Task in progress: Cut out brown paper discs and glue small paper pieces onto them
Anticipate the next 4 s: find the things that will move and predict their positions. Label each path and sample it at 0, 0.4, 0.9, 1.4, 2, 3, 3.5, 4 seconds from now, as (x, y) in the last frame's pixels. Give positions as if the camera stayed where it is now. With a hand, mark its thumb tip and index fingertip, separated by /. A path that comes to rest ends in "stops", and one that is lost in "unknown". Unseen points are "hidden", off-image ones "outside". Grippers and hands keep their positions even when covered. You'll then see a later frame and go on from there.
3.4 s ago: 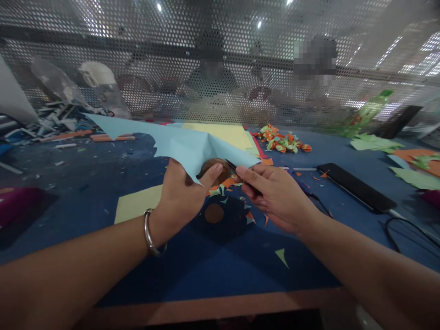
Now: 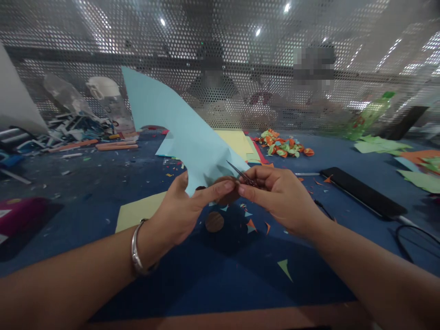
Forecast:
light blue paper sheet: (187, 130) (193, 116) (199, 124) (208, 108) (213, 106) (223, 93) (254, 102) (328, 91)
small thread snips: (246, 177) (246, 174) (239, 171) (239, 175) stops
large brown disc with blue backing: (225, 190) (222, 181) (216, 176) (223, 183) (223, 185) (221, 182) stops
left hand: (238, 181)/(228, 178) (232, 178)/(225, 185) (227, 173)/(217, 179) (236, 182)/(230, 179) (237, 187)/(231, 182) (234, 183)/(216, 172) (233, 181)/(215, 167) (235, 180)/(218, 167)
right hand: (234, 190)/(240, 188) (232, 185)/(243, 187) (240, 170)/(243, 191) (238, 175)/(249, 195) (237, 180)/(250, 197) (236, 180)/(258, 198) (237, 181)/(257, 198) (238, 176)/(254, 196)

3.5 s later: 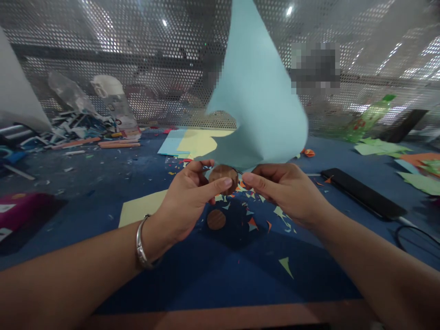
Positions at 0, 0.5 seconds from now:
light blue paper sheet: (258, 101) (331, 91)

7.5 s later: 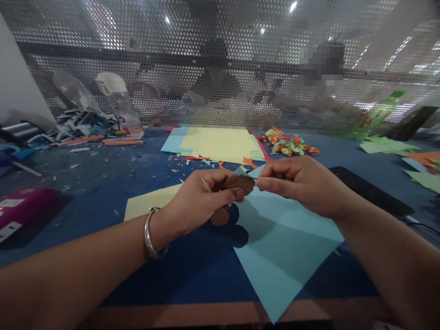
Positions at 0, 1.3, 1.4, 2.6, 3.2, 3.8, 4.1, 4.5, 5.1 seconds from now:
left hand: (249, 194)/(242, 195) (248, 194)/(244, 191) (248, 195)/(244, 191) (246, 193)/(245, 188) (247, 182)/(232, 178) (249, 187)/(233, 181) (248, 187)/(233, 180) (249, 190)/(241, 184) (247, 186)/(237, 182)
right hand: (253, 185)/(263, 195) (254, 188)/(263, 193) (254, 187)/(263, 193) (254, 178)/(264, 189) (249, 180)/(257, 187) (249, 182)/(256, 192) (252, 177)/(259, 190) (252, 182)/(261, 192) (251, 178)/(262, 188)

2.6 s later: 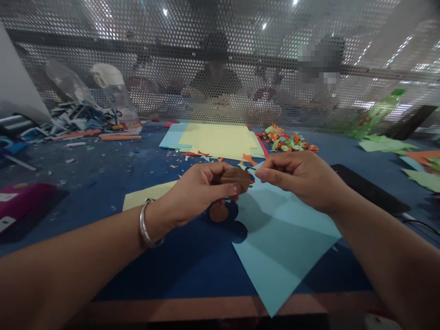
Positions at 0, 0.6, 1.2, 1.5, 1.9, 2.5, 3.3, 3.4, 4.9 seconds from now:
left hand: (246, 189)/(244, 184) (247, 178)/(232, 173) (249, 182)/(233, 177) (248, 182)/(233, 175) (249, 185)/(240, 180) (247, 182)/(237, 178) (240, 178)/(222, 175) (243, 181)/(227, 174) (241, 173)/(226, 170)
right hand: (254, 174)/(263, 185) (249, 175)/(257, 184) (249, 178)/(255, 188) (252, 172)/(259, 186) (252, 178)/(261, 188) (251, 173)/(262, 184) (244, 182)/(251, 182) (244, 184)/(250, 182) (248, 170)/(258, 187)

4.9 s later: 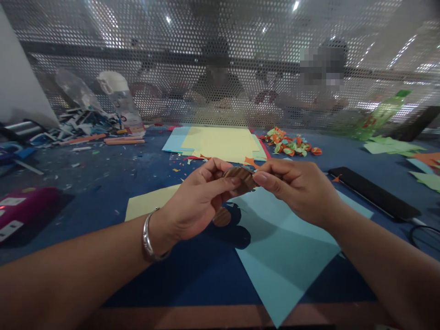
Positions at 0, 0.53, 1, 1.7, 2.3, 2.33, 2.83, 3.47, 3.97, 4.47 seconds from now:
light blue paper sheet: (289, 243) (289, 243) (289, 243) (289, 243) (289, 243) (289, 243) (251, 121) (166, 132) (172, 150) (172, 150)
small thread snips: (254, 171) (254, 171) (254, 171) (266, 154) (264, 157) (264, 158) (283, 140) (256, 178) (252, 189) (253, 185)
large brown disc with blue backing: (239, 180) (239, 180) (240, 180) (237, 210) (219, 219) stops
small brown paper disc: (222, 217) (222, 217) (222, 217) (222, 217) (216, 199) (216, 198) (213, 188) (215, 154) stops
left hand: (243, 178)/(228, 175) (243, 177)/(230, 175) (244, 178)/(230, 175) (248, 207)/(245, 200) (246, 204)/(237, 199) (247, 204)/(239, 200) (207, 155)/(199, 145) (191, 155)/(184, 148) (195, 156)/(189, 154) unknown
right hand: (250, 175)/(261, 192) (253, 175)/(266, 194) (253, 173)/(269, 194) (268, 154)/(272, 173) (260, 162)/(273, 174) (260, 163)/(272, 174) (280, 146)/(287, 162) (248, 186)/(263, 188) (242, 196)/(259, 197) (243, 194)/(258, 193)

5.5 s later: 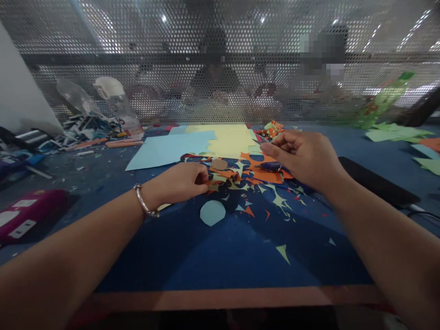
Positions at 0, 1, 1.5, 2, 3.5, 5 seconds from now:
small thread snips: (265, 141) (280, 148) (270, 149) (243, 160) (227, 190) (236, 202)
large brown disc with blue backing: (212, 213) (212, 213) (212, 213) (212, 213) (219, 203) (225, 194)
orange paper scrap: (220, 178) (220, 178) (222, 174) (231, 176) (198, 149) (199, 150)
left hand: (206, 187)/(203, 187) (213, 172)/(215, 171) (220, 178)/(217, 175) (231, 180)/(227, 179) (203, 152)/(200, 152) (203, 150)/(201, 156)
right hand: (262, 147)/(274, 156) (270, 154)/(290, 160) (263, 154)/(279, 160) (236, 172)/(245, 172) (222, 204)/(227, 198) (232, 212)/(239, 213)

